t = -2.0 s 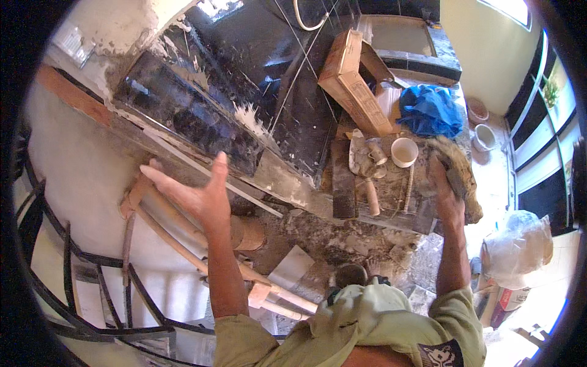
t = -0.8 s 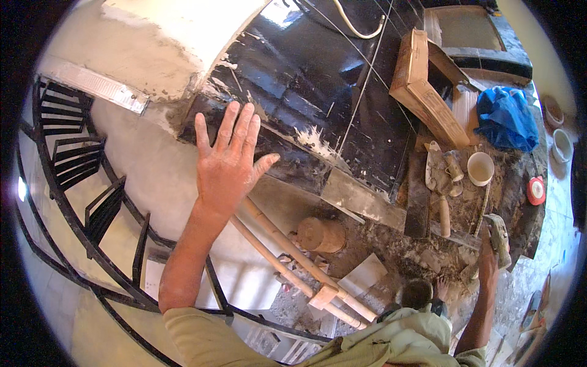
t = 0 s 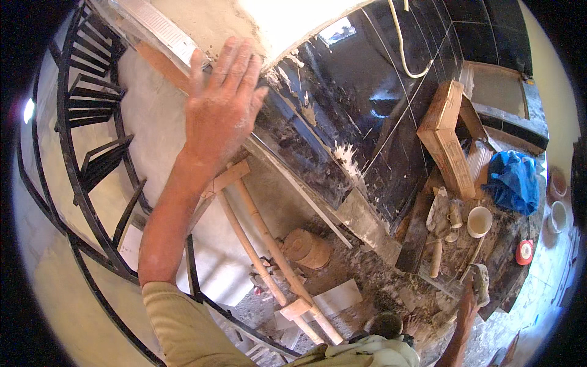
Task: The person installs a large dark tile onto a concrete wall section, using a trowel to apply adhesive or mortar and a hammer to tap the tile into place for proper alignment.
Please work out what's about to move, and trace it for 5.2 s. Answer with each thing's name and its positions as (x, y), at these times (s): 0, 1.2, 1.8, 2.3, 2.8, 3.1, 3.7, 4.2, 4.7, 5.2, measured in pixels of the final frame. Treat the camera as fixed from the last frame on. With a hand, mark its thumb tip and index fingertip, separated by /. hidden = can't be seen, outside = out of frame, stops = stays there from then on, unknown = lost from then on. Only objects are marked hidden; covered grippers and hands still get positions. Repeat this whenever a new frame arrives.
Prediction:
claw hammer with wooden handle: (480, 286) (469, 283) (466, 281) (459, 294) (475, 309) (500, 263) (489, 259) stops
left hand: (266, 93)/(256, 56) (263, 76)/(276, 29) (271, 136)/(261, 137) (304, 240)/(300, 235) (306, 291)/(301, 280) (301, 282)/(290, 270) (297, 181)/(254, 146) (313, 149)/(280, 110) (311, 160)/(295, 117) (328, 187)/(320, 149)
right hand: (472, 277)/(476, 270) (459, 276)/(463, 270) (455, 273)/(458, 265) (447, 292)/(452, 282) (465, 309)/(474, 299) (491, 270)/(493, 263) (490, 260)/(490, 255) (492, 263)/(493, 260) stops

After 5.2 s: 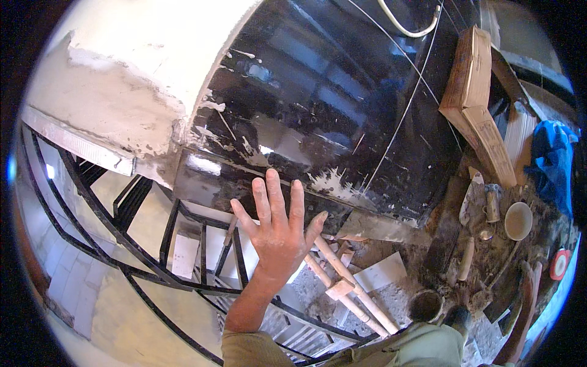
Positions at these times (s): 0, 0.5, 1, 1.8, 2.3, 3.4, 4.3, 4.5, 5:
claw hammer with wooden handle: (532, 257) (536, 258) (539, 257) (543, 253) (546, 270) (341, 253) (325, 245) (320, 245) (320, 246)
left hand: (320, 215)/(297, 181) (329, 220)/(306, 186) (350, 225)/(337, 194) (384, 268)/(384, 258) (329, 208)/(275, 194) (332, 204)/(294, 189) (332, 205)/(294, 188) (332, 204)/(295, 188) (332, 204)/(289, 187)
right hand: (528, 264)/(532, 256) (528, 265)/(531, 258) (531, 266)/(537, 260) (533, 261)/(537, 253) (554, 259)/(560, 244) (400, 292)/(382, 262) (367, 304)/(360, 266) (361, 305)/(355, 269) (363, 310)/(365, 279)

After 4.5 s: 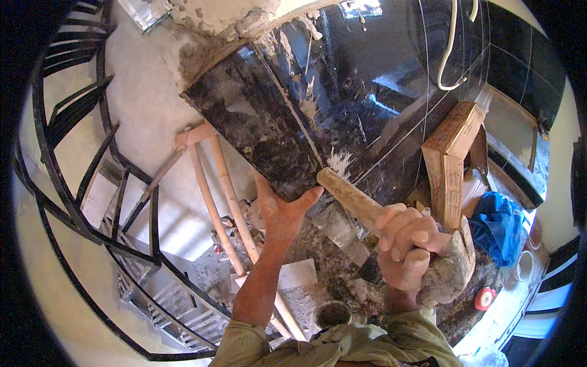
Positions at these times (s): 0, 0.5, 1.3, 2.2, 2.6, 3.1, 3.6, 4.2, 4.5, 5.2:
claw hammer with wooden handle: (376, 217) (371, 219) (370, 221) (371, 231) (363, 228) (362, 231) (387, 235) (373, 237) (369, 233) (368, 233)
left hand: (320, 188)/(281, 159) (321, 188)/(277, 155) (318, 188)/(268, 155) (320, 195)/(282, 167) (320, 196)/(283, 168) (319, 196)/(284, 169) (321, 199)/(281, 169) (321, 199)/(286, 170) (322, 199)/(287, 169) (319, 180)/(259, 148)
right hand: (419, 274)/(419, 241) (421, 279)/(422, 251) (424, 280)/(423, 245) (403, 291)/(394, 264) (389, 284)/(389, 262) (393, 282)/(381, 265) (421, 283)/(415, 262) (404, 290)/(393, 269) (397, 289)/(391, 264) (410, 287)/(395, 265)

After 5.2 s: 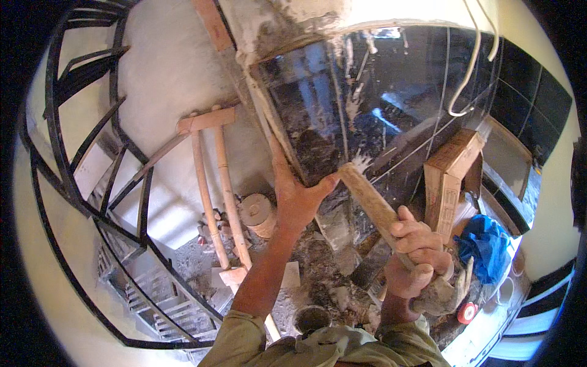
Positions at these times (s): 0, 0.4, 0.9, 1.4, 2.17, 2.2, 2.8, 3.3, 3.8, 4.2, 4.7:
claw hammer with wooden handle: (389, 227) (384, 215) (386, 214) (396, 210) (396, 185) (392, 181) (407, 186) (422, 154) (414, 149) (401, 148) (398, 178)
left hand: (337, 179)/(281, 140) (334, 177)/(283, 136) (336, 178)/(287, 136) (331, 153)/(267, 109) (330, 145)/(273, 97) (329, 145)/(273, 97) (328, 142)/(270, 95) (321, 129)/(273, 89) (325, 130)/(278, 88) (324, 128)/(271, 87) (328, 127)/(277, 87)
right hand: (424, 275)/(409, 257) (421, 282)/(412, 255) (421, 284)/(413, 255) (435, 269)/(419, 251) (441, 263)/(421, 232) (441, 263)/(422, 230) (454, 263)/(436, 223) (476, 260)/(452, 210) (468, 252)/(442, 202) (463, 261)/(437, 210) (469, 280)/(436, 236)

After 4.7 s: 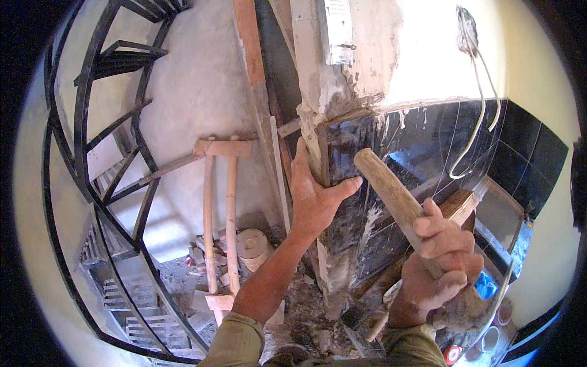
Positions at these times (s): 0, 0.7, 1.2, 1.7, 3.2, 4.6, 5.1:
claw hammer with wooden handle: (413, 220) (396, 223) (406, 219) (413, 217) (405, 242) (403, 263) (386, 270)
left hand: (355, 180)/(318, 139) (357, 181)/(312, 139) (353, 180)/(315, 139) (349, 181)/(315, 140) (358, 206)/(311, 166) (356, 232)/(312, 193) (353, 238)/(313, 202)
right hand: (458, 285)/(435, 260) (437, 287)/(416, 265) (424, 280)/(420, 254) (439, 275)/(423, 254) (440, 285)/(423, 265) (435, 297)/(418, 281) (419, 305)/(405, 292)

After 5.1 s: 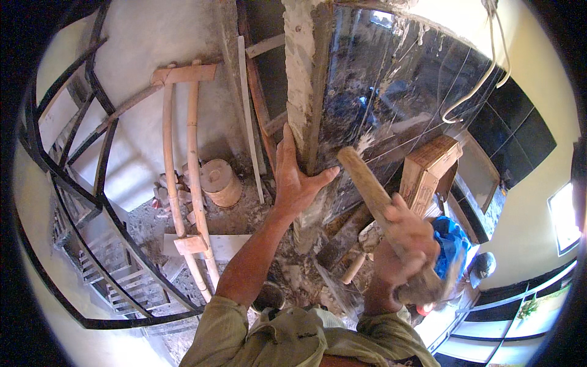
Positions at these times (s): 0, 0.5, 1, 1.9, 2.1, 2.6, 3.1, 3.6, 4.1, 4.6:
claw hammer with wooden handle: (387, 216) (385, 212) (389, 221) (391, 211) (402, 225) (377, 213) (379, 209) (389, 216) (380, 215) (384, 208)
left hand: (337, 170)/(289, 123) (337, 170)/(292, 123) (329, 175)/(287, 132) (321, 177)/(288, 135) (318, 173)/(287, 133) (317, 174)/(290, 139) (318, 174)/(292, 138) (325, 160)/(294, 119) (325, 160)/(295, 123) (326, 160)/(293, 124)
right hand: (427, 264)/(407, 244) (428, 261)/(407, 239) (414, 269)/(403, 249) (409, 257)/(397, 245) (418, 268)/(408, 252) (381, 262)/(384, 247) (392, 255)/(385, 241) (405, 258)/(397, 244) (391, 259)/(390, 245) (401, 257)/(390, 240)

